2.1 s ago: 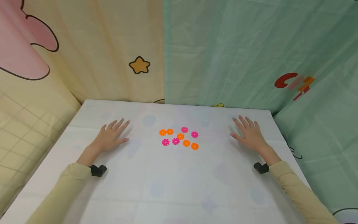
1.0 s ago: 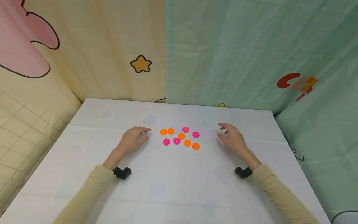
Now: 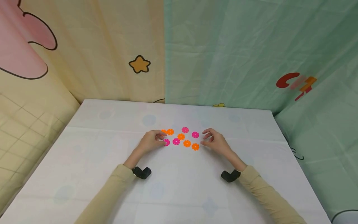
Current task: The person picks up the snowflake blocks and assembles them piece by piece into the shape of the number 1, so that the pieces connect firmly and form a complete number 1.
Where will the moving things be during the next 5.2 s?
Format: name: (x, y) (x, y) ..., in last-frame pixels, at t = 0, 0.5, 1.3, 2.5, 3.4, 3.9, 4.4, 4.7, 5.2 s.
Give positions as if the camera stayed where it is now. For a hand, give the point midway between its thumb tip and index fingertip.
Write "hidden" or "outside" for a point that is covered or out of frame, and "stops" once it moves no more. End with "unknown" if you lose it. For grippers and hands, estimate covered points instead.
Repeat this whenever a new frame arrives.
pink snowflake block: (167, 142) (166, 142) (166, 142) (170, 138) (181, 132) stops
orange snowflake block: (195, 147) (195, 147) (196, 146) (197, 139) (189, 131) stops
left hand: (164, 140) (166, 142) (165, 142) (169, 139) (178, 132) (179, 131) (179, 132) (180, 132) (182, 135)
right hand: (201, 139) (195, 145) (194, 147) (196, 139) (189, 131) stops

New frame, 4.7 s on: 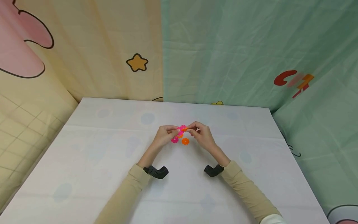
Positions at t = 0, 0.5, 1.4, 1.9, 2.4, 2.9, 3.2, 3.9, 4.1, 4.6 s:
pink snowflake block: (180, 131) (180, 132) (169, 135) (167, 136) (166, 136) hidden hidden hidden hidden hidden
orange snowflake block: (185, 130) (185, 131) (173, 133) (172, 133) (172, 133) (174, 134) (174, 134) (177, 134) stops
orange snowflake block: (185, 141) (185, 141) (185, 141) (185, 141) (186, 141) (187, 136) (187, 133) (185, 130) stops
left hand: (178, 130) (181, 133) (172, 135) (171, 136) (171, 137) (173, 138) (175, 138) (178, 137) stops
right hand: (186, 130) (186, 131) (189, 135) (184, 142) (185, 140) (186, 135) (187, 131) stops

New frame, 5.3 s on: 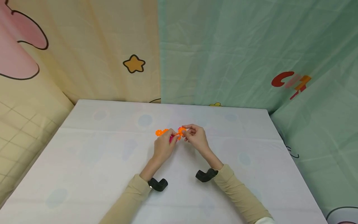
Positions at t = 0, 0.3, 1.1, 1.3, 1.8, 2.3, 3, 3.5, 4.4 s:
orange snowflake block: (177, 135) (176, 136) (173, 137) (172, 137) (169, 138) (164, 138) (164, 137) hidden hidden
orange snowflake block: (182, 131) (180, 133) (179, 135) (178, 136) (174, 137) (168, 136) (170, 133) (172, 134) (175, 135)
right hand: (181, 131) (180, 132) (180, 133) (180, 133) (188, 132) (193, 132) (191, 133) (191, 134) (191, 129)

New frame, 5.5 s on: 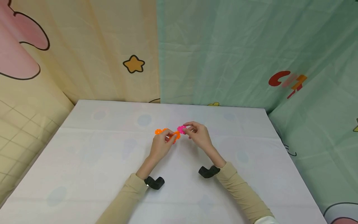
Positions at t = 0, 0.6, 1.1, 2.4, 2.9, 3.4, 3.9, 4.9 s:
orange snowflake block: (176, 134) (176, 134) (178, 134) (178, 135) (178, 134) (176, 132) (175, 133) (164, 133)
pink snowflake block: (183, 129) (182, 129) (183, 130) (183, 130) (183, 130) (181, 129) (180, 129) (171, 130)
left hand: (175, 136) (175, 137) (176, 137) (178, 138) (178, 136) (175, 134) (175, 133) (168, 131)

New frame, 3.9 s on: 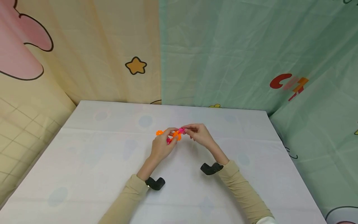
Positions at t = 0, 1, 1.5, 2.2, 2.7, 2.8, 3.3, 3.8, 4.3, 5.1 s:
orange snowflake block: (176, 134) (165, 134) hidden hidden hidden hidden (162, 136) hidden hidden hidden
pink snowflake block: (181, 131) (172, 131) (163, 129) (162, 131) (164, 130) (165, 131) (167, 131) (171, 131) (173, 131) (175, 131)
left hand: (176, 134) (169, 132) (162, 131) (161, 132) (162, 133) (162, 133) (164, 134) (168, 134) (172, 134) (174, 134)

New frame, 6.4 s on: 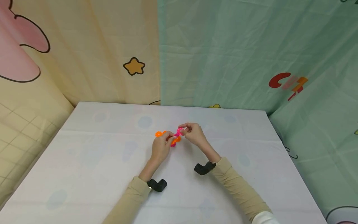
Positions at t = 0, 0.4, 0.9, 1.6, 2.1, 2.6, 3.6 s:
pink snowflake block: (177, 134) (177, 134) (174, 132) (172, 133) (167, 132) (163, 131) (164, 134)
pink snowflake block: (180, 131) (180, 130) (178, 129) (176, 130) (172, 128) (166, 127) (165, 128)
left hand: (175, 138) (174, 136) (173, 133) (173, 133) (168, 132) (164, 131) (164, 131)
right hand: (179, 131) (179, 130) (176, 127) (175, 128) (177, 126) (177, 133) (175, 138)

